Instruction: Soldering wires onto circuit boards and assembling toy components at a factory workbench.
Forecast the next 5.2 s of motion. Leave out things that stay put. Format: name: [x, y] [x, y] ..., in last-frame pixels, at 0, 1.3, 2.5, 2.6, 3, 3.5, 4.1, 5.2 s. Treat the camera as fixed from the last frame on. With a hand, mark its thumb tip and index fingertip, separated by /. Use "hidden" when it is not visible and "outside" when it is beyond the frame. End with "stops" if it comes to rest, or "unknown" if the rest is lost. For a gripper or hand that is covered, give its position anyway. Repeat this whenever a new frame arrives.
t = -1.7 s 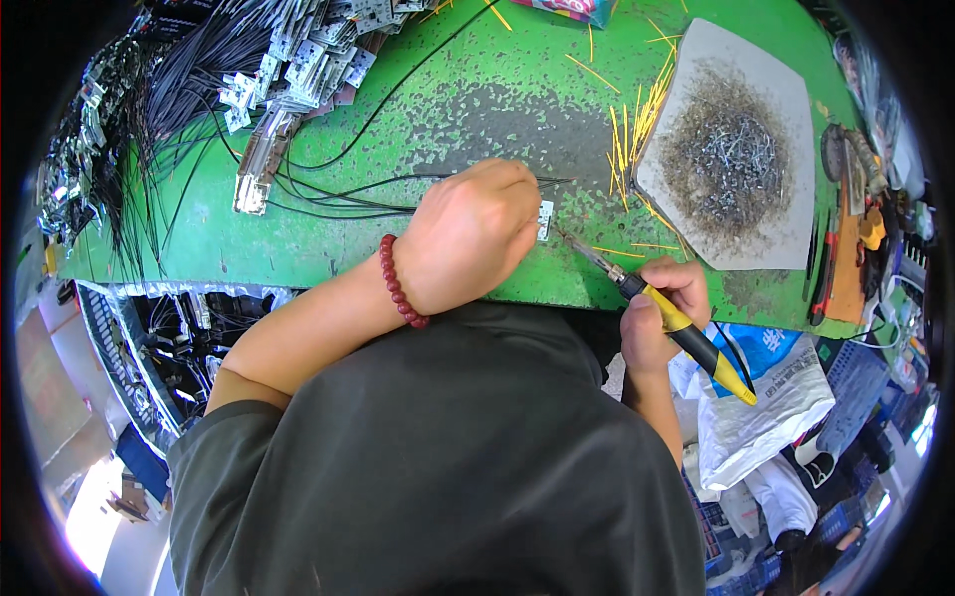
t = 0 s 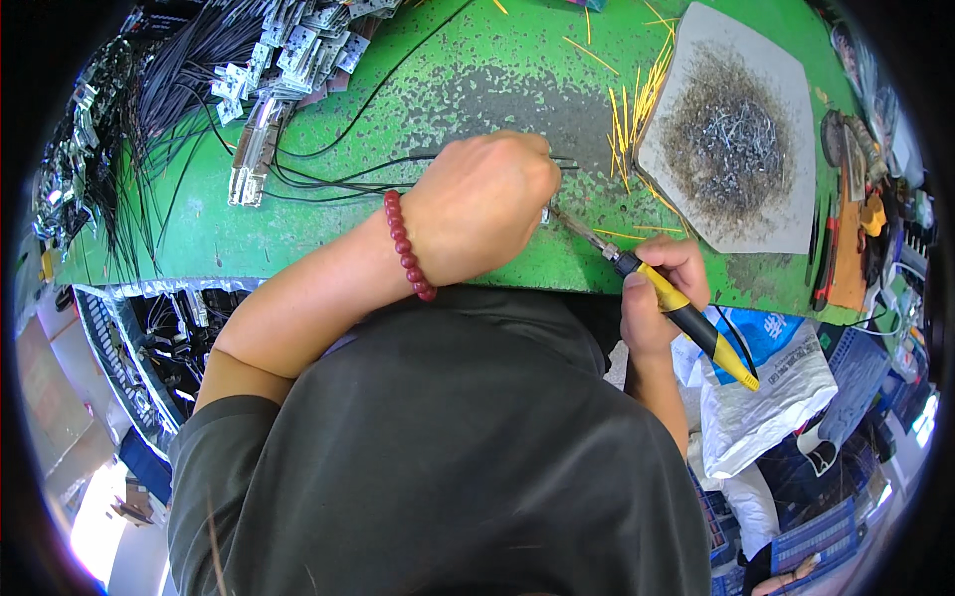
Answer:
yellow and black soldering iron: [654, 288] [612, 224] [604, 228] [604, 230] [791, 302] [793, 271] [783, 291] [656, 292]
thin black wire: [410, 158] [390, 163] [395, 162] [396, 162] [389, 164] [381, 166] [382, 166] [392, 161]
left hand: [531, 195]/[521, 190] [534, 201]/[531, 181] [533, 200]/[525, 190] [525, 197]/[518, 189] [509, 198]/[506, 194] [509, 194]/[503, 193] [510, 194]/[507, 192] [525, 195]/[517, 194]
right hand: [625, 274]/[643, 258] [571, 192]/[584, 154] [561, 200]/[570, 163] [561, 200]/[572, 165] [794, 275]/[798, 253] [787, 237]/[794, 236] [779, 265]/[786, 261] [627, 277]/[646, 259]

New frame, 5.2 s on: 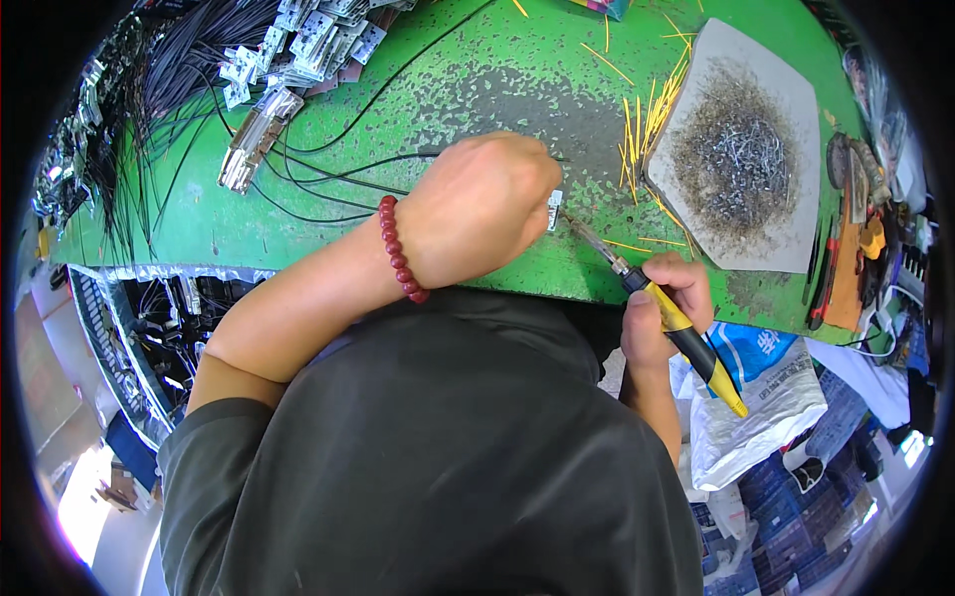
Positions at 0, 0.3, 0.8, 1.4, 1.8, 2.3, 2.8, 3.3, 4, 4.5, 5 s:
yellow and black soldering iron: [658, 304] [654, 302] [659, 300] [657, 298] [658, 298] [656, 299] [660, 304] [662, 300] [673, 312] [668, 305] [655, 249]
thin black wire: [384, 85] [384, 85] [384, 85] [384, 85] [384, 85] [384, 85] [384, 85] hidden hidden [387, 106] [375, 187]
thin black wire: [400, 156] [400, 158] [401, 157] [401, 157] [396, 158] [397, 157] [393, 158] [395, 157] [409, 197] [409, 197] hidden
left hand: [533, 199]/[525, 198] [534, 199]/[524, 198] [533, 196]/[522, 194] [535, 196]/[523, 191] [539, 196]/[522, 191] [537, 195]/[522, 190] [538, 193]/[522, 188] [533, 193]/[520, 189] [511, 35]/[501, 7] [496, 18]/[491, 14] [534, 209]/[542, 201]
right hand: [630, 288]/[649, 270] [626, 288]/[647, 269] [633, 290]/[653, 268] [628, 286]/[647, 266] [629, 284]/[648, 266] [629, 286]/[649, 266] [631, 296]/[653, 273] [640, 292]/[660, 269] [649, 296]/[668, 275] [638, 292]/[658, 269] [595, 204]/[632, 172]

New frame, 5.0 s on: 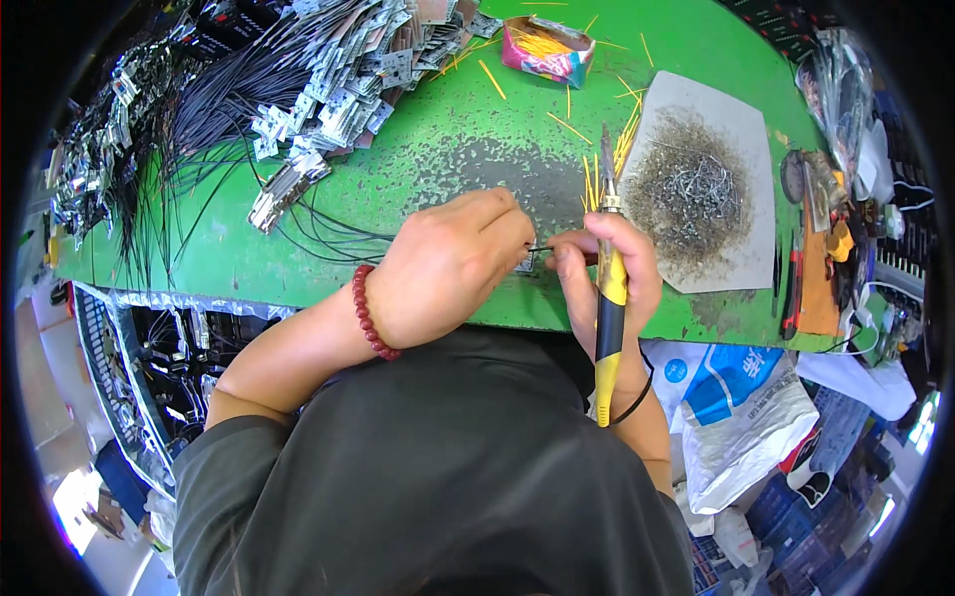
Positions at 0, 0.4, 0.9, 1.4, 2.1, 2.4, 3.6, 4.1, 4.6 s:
yellow and black soldering iron: [610, 277] [625, 270] [611, 281] [601, 278] [542, 261] [689, 297] [740, 318] [623, 321] [616, 320]
thin black wire: [385, 237] [388, 240] [378, 235] [382, 239] [397, 227] [391, 223] [404, 219] stops
left hand: [510, 252]/[515, 245] [509, 269]/[521, 253] [507, 251]/[508, 246] [506, 268]/[503, 263] [503, 261]/[501, 253] [496, 248]/[494, 246] [505, 250]/[502, 247] [501, 252]/[499, 249] [504, 248]/[505, 243]
right hand: [560, 246]/[586, 216] [558, 251]/[593, 210] [547, 264]/[584, 243] [552, 259]/[574, 234] [518, 257]/[517, 221] [668, 292]/[681, 240] [726, 301]/[736, 292] [600, 312]/[613, 296] [592, 308]/[610, 295]

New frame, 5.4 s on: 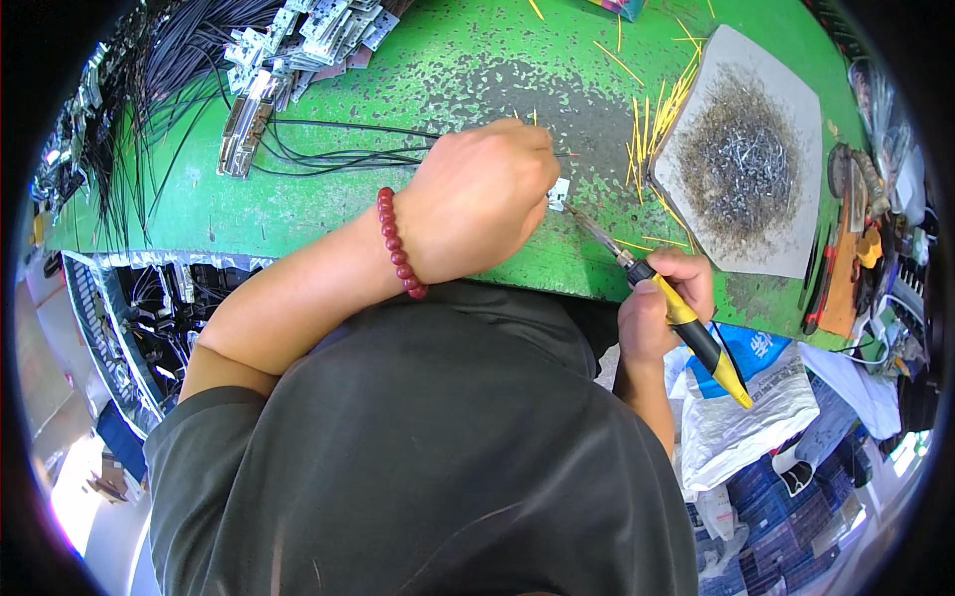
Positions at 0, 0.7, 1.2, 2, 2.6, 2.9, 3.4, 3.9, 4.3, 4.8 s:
yellow and black soldering iron: [664, 295] [666, 295] [640, 201] [637, 250] [624, 229] [621, 222] [675, 290] [665, 301] [660, 300] [650, 295]
right hand: [641, 282]/[658, 264] [639, 282]/[656, 264] [596, 162]/[614, 122] [589, 207]/[614, 180] [576, 196]/[595, 159] [576, 195]/[593, 154] [682, 306]/[659, 222] [647, 289]/[661, 268] [638, 284]/[655, 267] [624, 279]/[645, 263]

